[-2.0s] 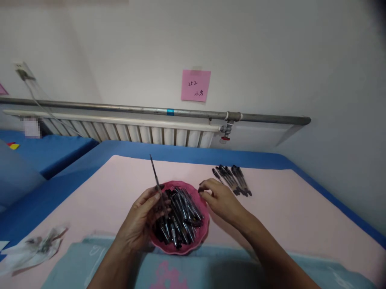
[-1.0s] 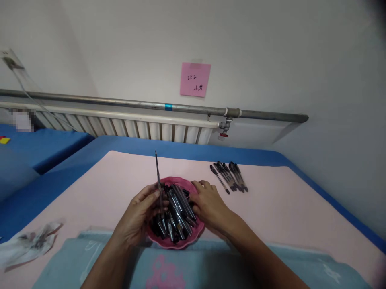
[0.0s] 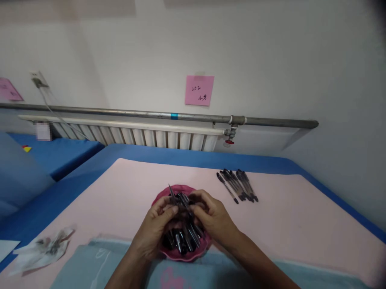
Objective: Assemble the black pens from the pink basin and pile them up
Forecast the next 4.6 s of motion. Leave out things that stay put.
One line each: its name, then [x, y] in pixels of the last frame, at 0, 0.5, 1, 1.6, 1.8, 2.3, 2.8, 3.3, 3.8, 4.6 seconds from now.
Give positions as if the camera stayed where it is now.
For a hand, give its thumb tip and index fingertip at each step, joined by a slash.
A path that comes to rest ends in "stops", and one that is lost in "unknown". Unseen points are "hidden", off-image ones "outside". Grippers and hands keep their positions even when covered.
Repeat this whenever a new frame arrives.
black pen with clear barrel: [178, 202] [166, 199] [167, 200] [168, 199] [168, 200] [168, 200] [168, 201] [184, 200] [193, 195] [191, 196]
left hand: [179, 204]/[178, 198] [166, 195]/[162, 193] [169, 195]/[163, 193] [168, 196]/[164, 195] [168, 196]/[163, 195] [168, 197]/[163, 195] [169, 197]/[164, 195] [169, 199]/[169, 194] [161, 208]/[160, 206] [159, 202]/[162, 201]
right hand: [193, 208]/[187, 199] [186, 216]/[183, 212] [188, 215]/[184, 220] [186, 217]/[181, 211] [187, 215]/[181, 210] [185, 219]/[177, 211] [186, 221]/[179, 213] [187, 209]/[183, 206] [195, 202]/[191, 199] [194, 204]/[189, 200]

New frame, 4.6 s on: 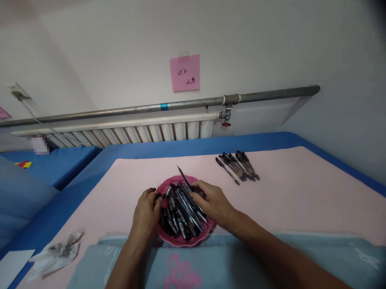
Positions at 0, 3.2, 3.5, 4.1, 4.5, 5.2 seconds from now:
black pen with clear barrel: [189, 185] [284, 267] [278, 261] [281, 266] [265, 260] [233, 215]
black pen grip: [159, 196] hidden [147, 287] outside [162, 256] [202, 186]
right hand: [192, 193]/[187, 189] [286, 279]/[273, 270] [282, 272]/[269, 264] [284, 279]/[273, 272] [267, 277]/[259, 268] [239, 223]/[228, 221]

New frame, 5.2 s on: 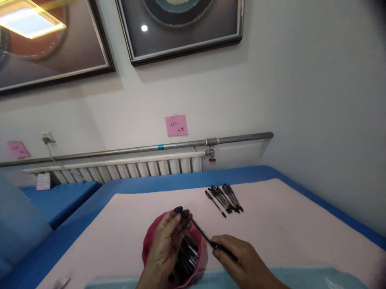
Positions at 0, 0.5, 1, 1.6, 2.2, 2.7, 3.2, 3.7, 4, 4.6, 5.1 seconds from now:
black pen with clear barrel: [209, 241] [206, 249] [206, 259] [208, 264] [210, 268] [212, 240] [216, 245] [216, 249] [215, 250] [212, 245] [212, 247]
black pen grip: [183, 214] [186, 225] [188, 232] [197, 241] [200, 248] [202, 222] [209, 225] [210, 229] [209, 229] [205, 227] [204, 227]
left hand: [182, 214]/[180, 211] [185, 223]/[182, 220] [189, 231]/[187, 228] [195, 231]/[194, 233] [194, 231]/[201, 240] unknown
right hand: [213, 248]/[206, 247] [211, 255]/[205, 257] [210, 266]/[206, 272] [209, 268]/[208, 276] [209, 262]/[209, 269] [211, 242]/[212, 249] [215, 247]/[217, 253] [216, 251]/[218, 256] [214, 252]/[217, 255] [211, 246]/[214, 253] [211, 247]/[213, 253]

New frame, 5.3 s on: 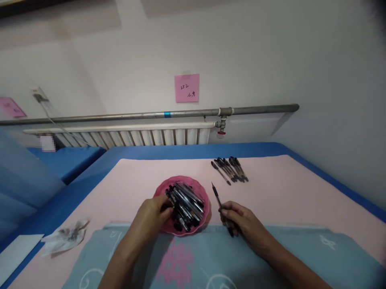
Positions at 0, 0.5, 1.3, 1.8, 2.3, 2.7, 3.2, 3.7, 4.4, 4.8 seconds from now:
black pen with clear barrel: [221, 208] [200, 208] [199, 211] [200, 210] [201, 211] [199, 209] stops
left hand: [171, 209]/[177, 209] [179, 184]/[177, 183] [180, 189]/[178, 186] [184, 191]/[181, 190] [186, 192]/[183, 191] [181, 190]/[178, 188] stops
right hand: [221, 210]/[221, 216] [199, 213]/[197, 217] [200, 221]/[197, 225] [201, 221]/[198, 224] [202, 216]/[199, 221] [203, 215]/[202, 218] [205, 216]/[202, 215] [205, 216]/[201, 212] [203, 219]/[200, 214] [204, 215]/[202, 220]

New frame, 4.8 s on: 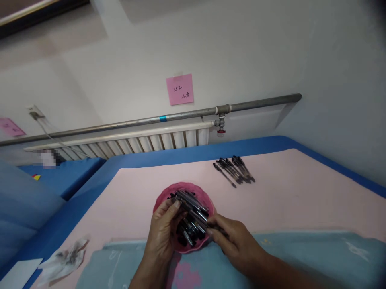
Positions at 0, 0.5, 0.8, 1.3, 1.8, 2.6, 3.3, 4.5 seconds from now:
black pen with clear barrel: [200, 219] [211, 200] [213, 200] [213, 203] [194, 219] [223, 181] [221, 174] [221, 174]
clear and black pen cap: hidden hidden hidden hidden [168, 199] [212, 171] [213, 167] [213, 167]
left hand: [180, 199]/[178, 199] [163, 200]/[164, 197] [161, 205]/[166, 204] [168, 207]/[171, 206] [170, 199]/[167, 199] [176, 203]/[174, 197] [173, 201]/[174, 199] [170, 199]/[170, 207]
right hand: [208, 227]/[207, 232] [216, 206]/[215, 210] [216, 206]/[216, 208] [215, 207]/[216, 213] [209, 236]/[207, 239] [228, 190]/[227, 193] [220, 185]/[219, 188] [190, 211]/[186, 211]

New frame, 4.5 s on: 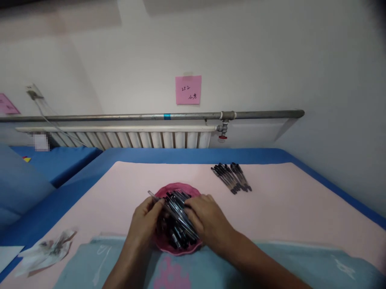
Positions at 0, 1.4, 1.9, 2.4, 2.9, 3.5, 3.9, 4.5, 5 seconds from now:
clear pen barrel: [165, 206] [174, 206] [175, 205] [175, 207] [170, 211] [166, 210] [162, 206] [163, 201] [164, 199]
black ink refill: hidden [196, 179] [197, 179] [195, 182] [172, 202] [166, 199] [159, 196] [154, 196] [153, 196]
left hand: [168, 199]/[167, 207] [176, 210]/[183, 203] [177, 213]/[186, 203] [176, 211]/[184, 202] [174, 204]/[179, 194] [172, 200]/[175, 192] [164, 193]/[166, 190] [168, 198]/[167, 193] [165, 198]/[165, 194]
right hand: [187, 212]/[183, 212] [194, 178]/[193, 182] [195, 179]/[195, 182] [195, 182]/[194, 186] [201, 203]/[196, 206] [198, 215]/[197, 212] [203, 218]/[200, 222] [185, 201]/[179, 200] [183, 204]/[184, 201]

